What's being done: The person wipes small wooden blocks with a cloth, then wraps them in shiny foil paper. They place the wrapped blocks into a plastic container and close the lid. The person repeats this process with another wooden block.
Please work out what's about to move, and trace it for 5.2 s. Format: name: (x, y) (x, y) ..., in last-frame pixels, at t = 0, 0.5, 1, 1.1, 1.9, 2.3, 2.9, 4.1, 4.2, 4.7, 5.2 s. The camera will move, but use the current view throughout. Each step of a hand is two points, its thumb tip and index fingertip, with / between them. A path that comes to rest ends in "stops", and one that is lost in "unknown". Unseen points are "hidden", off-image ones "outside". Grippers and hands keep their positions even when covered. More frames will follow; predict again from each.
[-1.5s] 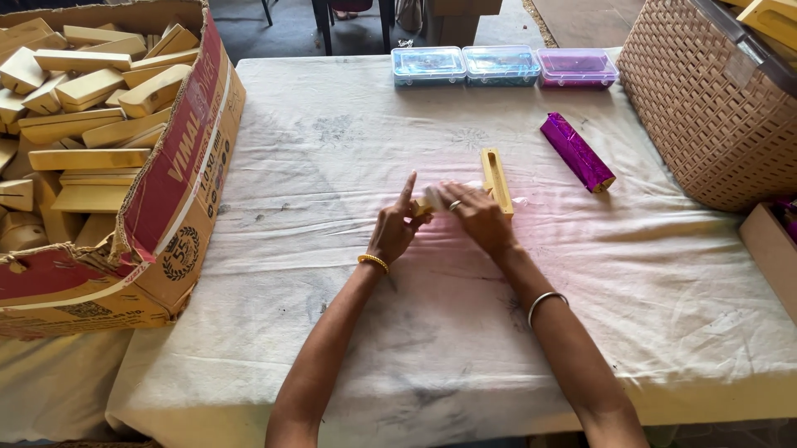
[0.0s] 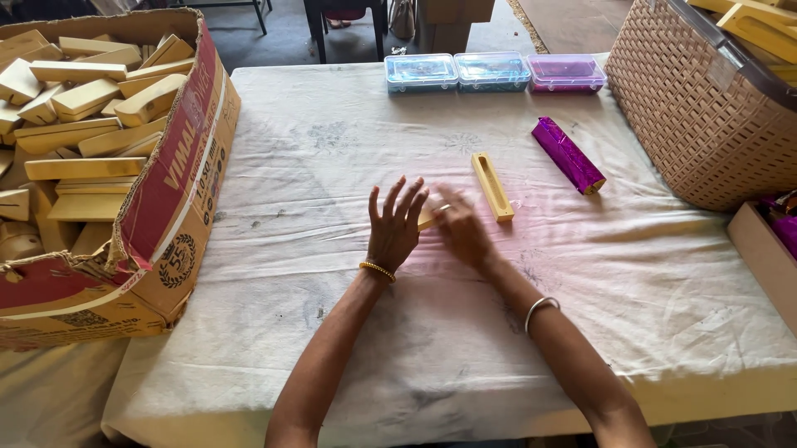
yellow wooden block: (426, 219) (432, 213) (434, 202) (439, 201) (455, 211) (438, 210) (433, 210) (428, 216) (441, 210) (448, 212) (446, 214)
small white wiping cloth: (436, 202) (446, 191) (457, 176) (458, 174) (467, 180) (472, 175) (468, 182) (442, 208) (414, 215) (402, 217) (403, 227)
left hand: (406, 209)/(421, 187) (408, 214)/(428, 182) (412, 213)/(416, 178) (413, 221)/(434, 195) (434, 226)/(451, 212) (423, 225)/(434, 202) (414, 217)/(420, 204) (417, 227)/(420, 212) (427, 232)/(421, 224) (457, 245)/(460, 214) outside
right hand: (435, 207)/(433, 203) (450, 200)/(445, 185) (460, 190)/(456, 172) (466, 185)/(465, 170) (484, 175)/(467, 186) (485, 175)/(473, 184) (464, 187)/(467, 183) (447, 215)/(444, 203) (425, 224)/(420, 208) (427, 237)/(417, 205) (415, 233)/(412, 211)

